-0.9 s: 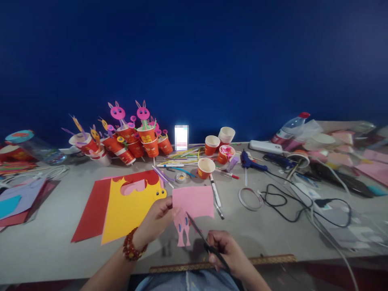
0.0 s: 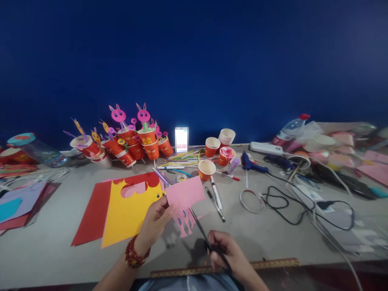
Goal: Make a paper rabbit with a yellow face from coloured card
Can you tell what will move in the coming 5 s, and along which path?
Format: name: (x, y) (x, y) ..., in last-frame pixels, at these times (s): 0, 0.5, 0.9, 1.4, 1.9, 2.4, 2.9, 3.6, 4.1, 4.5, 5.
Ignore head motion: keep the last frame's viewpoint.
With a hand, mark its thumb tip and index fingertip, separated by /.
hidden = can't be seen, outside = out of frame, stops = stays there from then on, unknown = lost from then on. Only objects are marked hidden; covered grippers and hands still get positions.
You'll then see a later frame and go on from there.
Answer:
pink card sheet: (185, 197) (170, 189) (170, 190) (168, 194) (169, 195) (163, 198) (160, 198) (162, 198) (165, 197) (167, 197) (169, 196)
black-handled scissors: (208, 243) (198, 245) (193, 239) (189, 237) (191, 238) (187, 237) (184, 237) (187, 238) (190, 238) stops
left hand: (176, 203)/(182, 201) (165, 201)/(166, 198) (165, 204)/(166, 199) (165, 209)/(166, 203) (166, 212)/(165, 206) (163, 213)/(163, 204) (159, 213)/(160, 204) (161, 212)/(161, 203) (163, 212)/(164, 202) (164, 213)/(165, 203) (164, 210)/(165, 198)
right hand: (211, 255)/(214, 250) (203, 260)/(207, 255) (194, 248)/(198, 246) (189, 245)/(192, 246) (192, 249)/(194, 247) (187, 249)/(192, 246) (183, 249)/(189, 246) (185, 250)/(194, 248) (189, 251)/(196, 248) stops

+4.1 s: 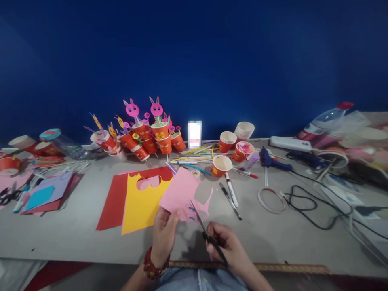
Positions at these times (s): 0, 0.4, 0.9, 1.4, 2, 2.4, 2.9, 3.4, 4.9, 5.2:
pink card sheet: (180, 192) (183, 192) (184, 191) (189, 189) (188, 192) (184, 194) (183, 195) (184, 196) (188, 196) (189, 195)
left hand: (178, 207)/(179, 197) (180, 208)/(180, 198) (180, 205)/(180, 193) (183, 202)/(184, 191) (181, 201)/(183, 193) (176, 203)/(181, 194) (176, 203)/(181, 195) (177, 204)/(183, 194) (182, 203)/(188, 192) (183, 202)/(188, 192)
right hand: (207, 248)/(213, 244) (207, 249)/(214, 246) (209, 248)/(214, 244) (209, 244)/(215, 243) (212, 251)/(214, 245) (204, 251)/(211, 245) stops

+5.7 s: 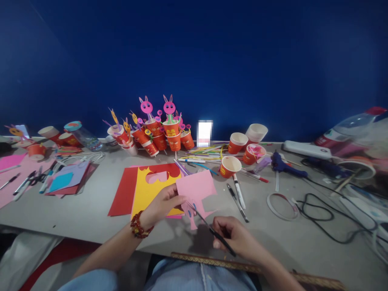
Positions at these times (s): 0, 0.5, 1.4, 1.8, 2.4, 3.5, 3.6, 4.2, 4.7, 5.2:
left hand: (189, 197)/(193, 191) (188, 199)/(193, 190) (188, 200)/(192, 191) (189, 199)/(194, 192) (191, 201)/(195, 192) (193, 203)/(195, 194) stops
right hand: (210, 243)/(225, 237) (218, 247)/(223, 241) (217, 247)/(223, 240) (217, 248)/(222, 241) (217, 246)/(215, 240) stops

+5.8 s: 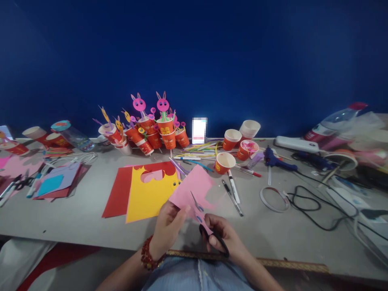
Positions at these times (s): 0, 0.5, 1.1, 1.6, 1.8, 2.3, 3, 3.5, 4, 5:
pink card sheet: (191, 188) (190, 188) (188, 187) (189, 183) (184, 179) (176, 174) (175, 179) stops
black-handled scissors: (206, 227) (205, 226) (203, 223) (203, 216) (208, 218) (208, 227) (196, 220) stops
left hand: (190, 203)/(193, 194) (188, 203)/(192, 194) (186, 202)/(189, 195) (188, 193)/(190, 190) (184, 189)/(185, 188) (175, 187)/(177, 188) (174, 192)/(177, 192) (175, 193)/(177, 192) stops
right hand: (212, 242)/(210, 235) (209, 240)/(208, 234) (204, 234)/(206, 232) (204, 220)/(204, 225) (210, 223)/(210, 227) (213, 239)/(213, 239) (198, 228)/(199, 228) (197, 227)/(201, 228) (197, 228)/(200, 227) (201, 227)/(201, 228)

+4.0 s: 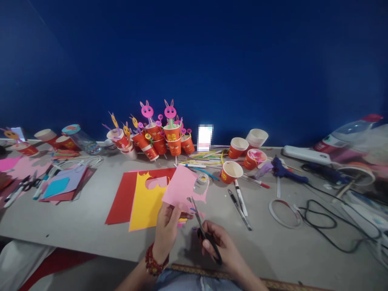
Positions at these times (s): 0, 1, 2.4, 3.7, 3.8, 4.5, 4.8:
pink card sheet: (181, 188) (182, 188) (186, 186) (193, 185) (194, 184) (196, 185) (197, 186)
black-handled scissors: (202, 232) (204, 232) (207, 233) (209, 235) stops
left hand: (182, 202)/(183, 200) (183, 202)/(185, 202) (186, 200)/(188, 200) (187, 198)/(190, 193) (187, 197)/(190, 195) (188, 196)/(192, 192) (190, 195)/(194, 192)
right hand: (204, 242)/(206, 241) (208, 241)/(207, 242) (210, 243)/(213, 243) (212, 247)/(215, 244) (213, 248)/(216, 244) (210, 248)/(217, 245) (210, 248)/(217, 245)

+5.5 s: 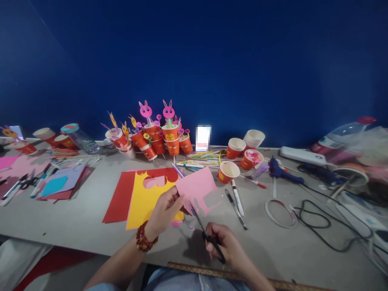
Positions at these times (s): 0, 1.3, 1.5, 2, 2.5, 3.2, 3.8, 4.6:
pink card sheet: (196, 186) (202, 189) (204, 189) (204, 189) (193, 182) (196, 183) (197, 183) (201, 189)
left hand: (186, 195)/(190, 191) (191, 195)/(192, 195) (191, 194)/(193, 194) (194, 194)/(195, 194) (189, 193)/(190, 193) (193, 196)/(192, 198) (194, 196)/(193, 196) (206, 202)/(199, 198)
right hand: (204, 245)/(213, 244) (207, 246)/(215, 246) (207, 245)/(215, 245) (205, 245)/(217, 243) (215, 249)/(216, 246) (209, 243)/(211, 243) (209, 240)/(213, 243) (203, 234)/(213, 239)

